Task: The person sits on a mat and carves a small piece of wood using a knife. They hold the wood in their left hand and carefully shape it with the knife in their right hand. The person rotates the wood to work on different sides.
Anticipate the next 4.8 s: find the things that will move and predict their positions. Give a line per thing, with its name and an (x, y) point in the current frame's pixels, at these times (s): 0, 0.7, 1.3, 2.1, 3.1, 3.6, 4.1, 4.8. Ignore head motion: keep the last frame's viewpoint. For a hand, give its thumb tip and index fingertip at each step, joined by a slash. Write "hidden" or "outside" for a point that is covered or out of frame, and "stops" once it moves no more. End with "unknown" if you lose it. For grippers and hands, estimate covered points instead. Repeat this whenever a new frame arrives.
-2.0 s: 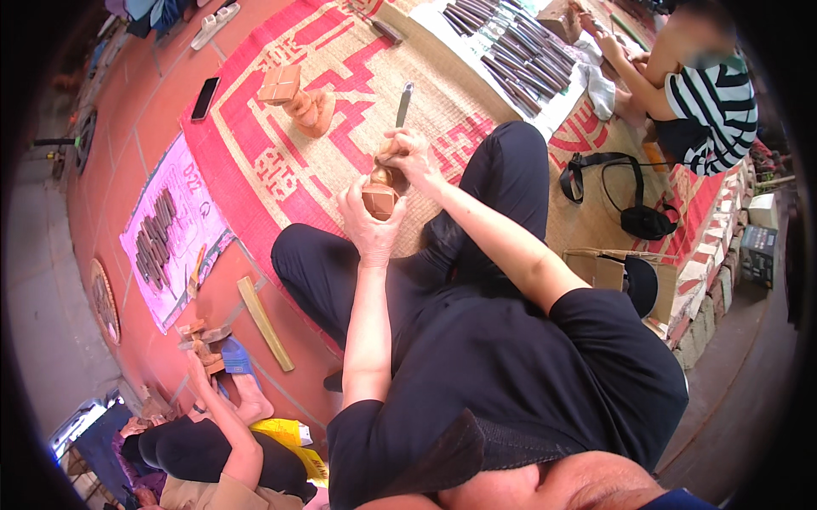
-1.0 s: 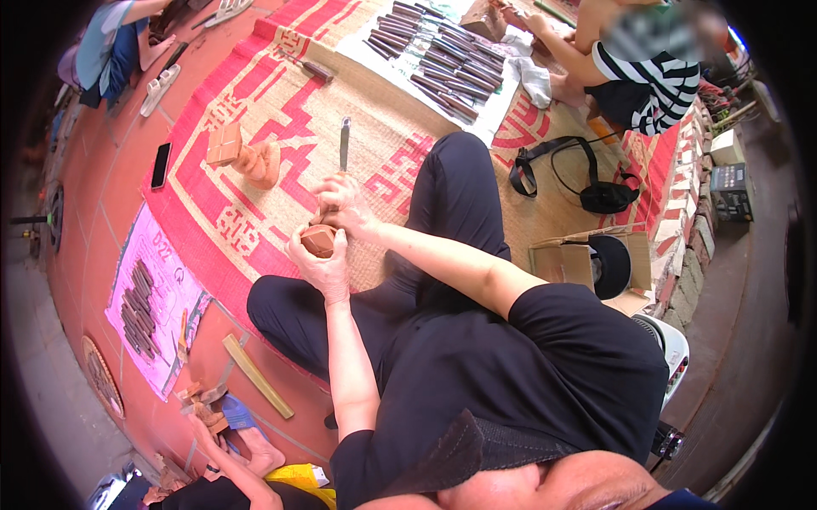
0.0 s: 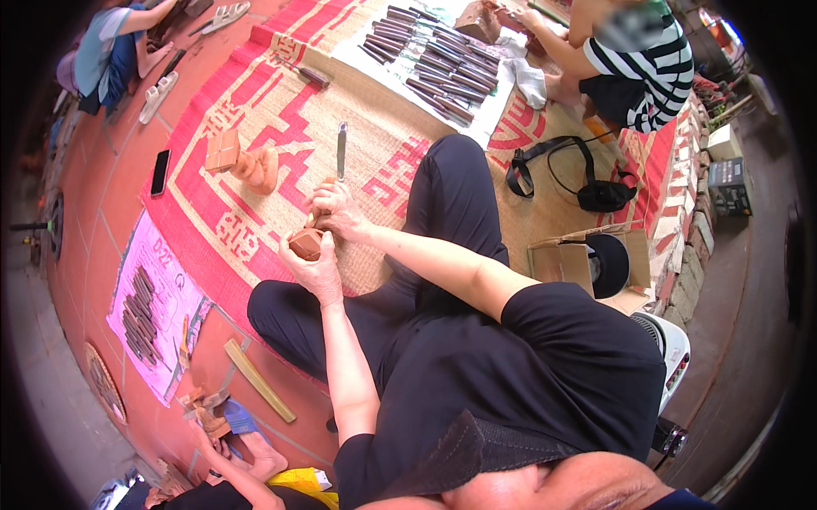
carved wooden figurine: (310, 236) (317, 235) (317, 233) (321, 232) (326, 230) (333, 226) stops
small dark folded sandpaper: (319, 214) (321, 214) (320, 213) (314, 207) (319, 203) (331, 193) (318, 211) (317, 205)
left hand: (328, 233)/(292, 233) (336, 233)/(298, 230) (337, 233)/(298, 230) (337, 233)/(299, 229) (348, 233)/(308, 226) (350, 233)/(311, 224) (350, 233)/(311, 224) (355, 235)/(318, 222)
right hand: (316, 222)/(323, 216) (313, 221)/(320, 209) (312, 214)/(317, 206) (308, 210)/(311, 204) (315, 206)/(321, 200) (318, 201)/(324, 194) (316, 219)/(319, 214) (313, 210)/(322, 201)

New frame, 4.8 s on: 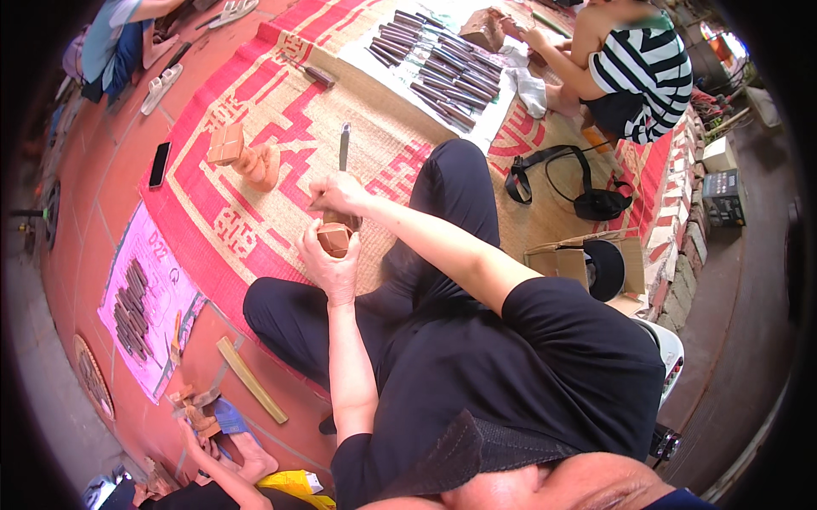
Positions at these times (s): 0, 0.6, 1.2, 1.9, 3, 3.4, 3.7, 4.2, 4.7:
left hand: (353, 236)/(318, 221) (355, 235)/(317, 221) (355, 236)/(319, 221) (356, 241)/(321, 225) (354, 234)/(316, 220) (352, 233)/(312, 221) (349, 231)/(308, 222) (344, 231)/(303, 224) (342, 231)/(301, 225)

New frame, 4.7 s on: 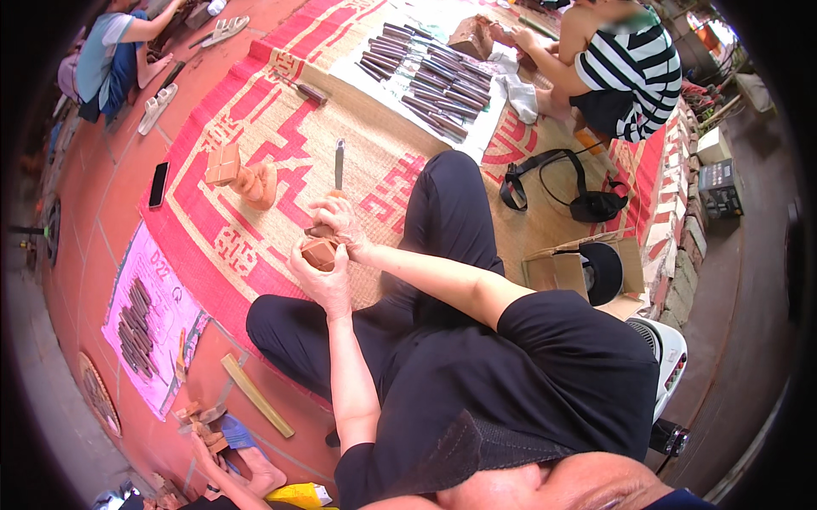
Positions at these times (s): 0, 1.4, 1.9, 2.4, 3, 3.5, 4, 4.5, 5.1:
small dark folded sandpaper: (319, 231) (354, 211) (326, 212) (313, 228) (336, 214) (339, 215) (325, 225) stops
left hand: (341, 247)/(301, 241) (299, 255)/(272, 256) (334, 253)/(303, 257) stops
right hand: (312, 236)/(315, 227) (353, 212)/(353, 212) (326, 216)/(335, 209) (311, 225)/(318, 216) (333, 221)/(339, 214) (336, 219)/(342, 212) (330, 227)/(328, 219) (320, 229)/(321, 220) (327, 233)/(329, 224)

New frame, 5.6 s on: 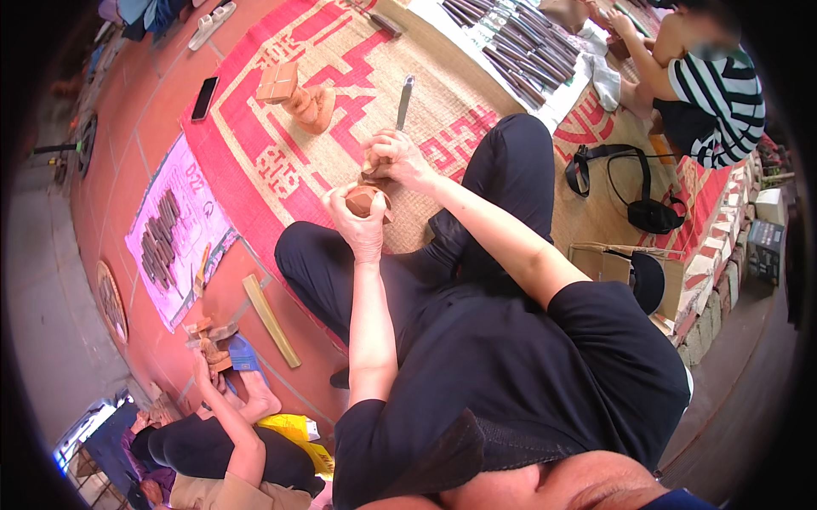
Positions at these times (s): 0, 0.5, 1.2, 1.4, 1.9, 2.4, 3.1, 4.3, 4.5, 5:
small dark folded sandpaper: (373, 171) (381, 160) (379, 157) (380, 158) (373, 163) (379, 156) stops
right hand: (372, 171)/(382, 164) (379, 165)/(386, 156) (375, 167)/(381, 157) (375, 165)/(378, 154) (374, 167)/(379, 157) (377, 158)/(383, 150) (376, 165)/(375, 156) (373, 165)/(376, 156) (377, 163)/(380, 151) (379, 158)/(379, 146)

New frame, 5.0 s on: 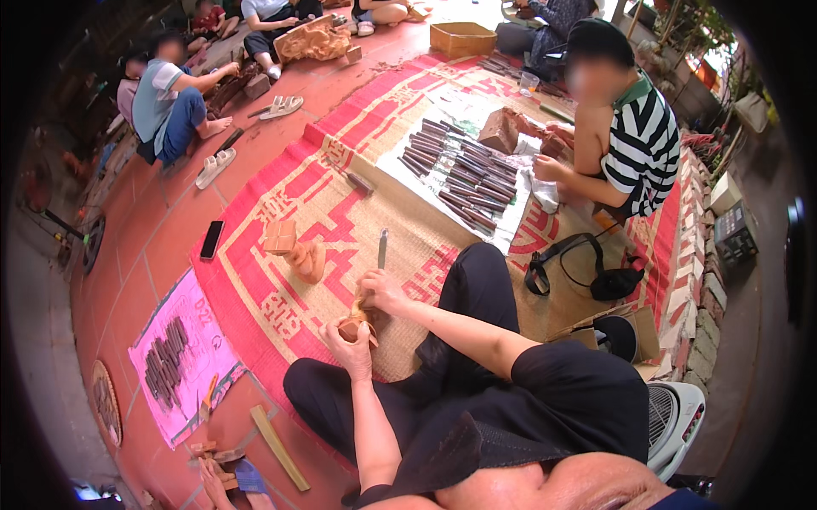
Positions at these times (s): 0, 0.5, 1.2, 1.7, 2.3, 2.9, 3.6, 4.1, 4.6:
small dark folded sandpaper: (364, 301) (362, 300) (371, 298) (371, 296) (369, 296) (369, 302) (365, 301) (368, 289) (373, 287)
right hand: (366, 304)/(365, 294) (369, 301)/(363, 293) (375, 303)/(374, 298) (381, 307)/(381, 300) (374, 302)/(376, 296) (377, 312)/(375, 307) (375, 305)/(367, 301) (377, 295)/(375, 290) (381, 296)/(378, 290)

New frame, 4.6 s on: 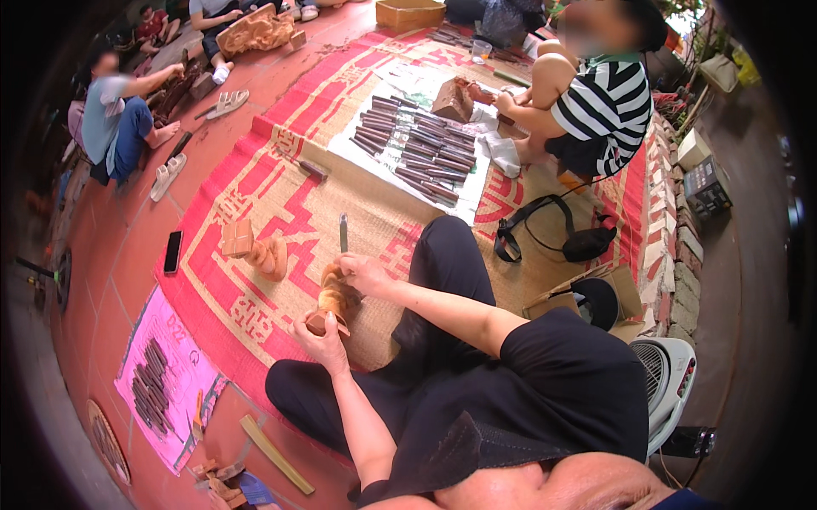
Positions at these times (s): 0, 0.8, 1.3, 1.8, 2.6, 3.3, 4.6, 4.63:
small dark folded sandpaper: (340, 275) (341, 287) (349, 277) (347, 277) (335, 286) (342, 281) (369, 264) (368, 265)
left hand: (330, 314)/(311, 315) (336, 315)/(314, 315) (339, 313)/(316, 313) (339, 313)/(317, 314) (350, 313)/(326, 312) (349, 313)/(325, 311) (321, 313)/(303, 317) (321, 313)/(302, 317)
right hand: (348, 283)/(344, 277) (343, 295)/(344, 285) (347, 281)/(350, 275) (355, 282)/(352, 279) (337, 281)/(332, 275) (353, 281)/(346, 276) (370, 265)/(374, 267) (370, 265)/(374, 268)

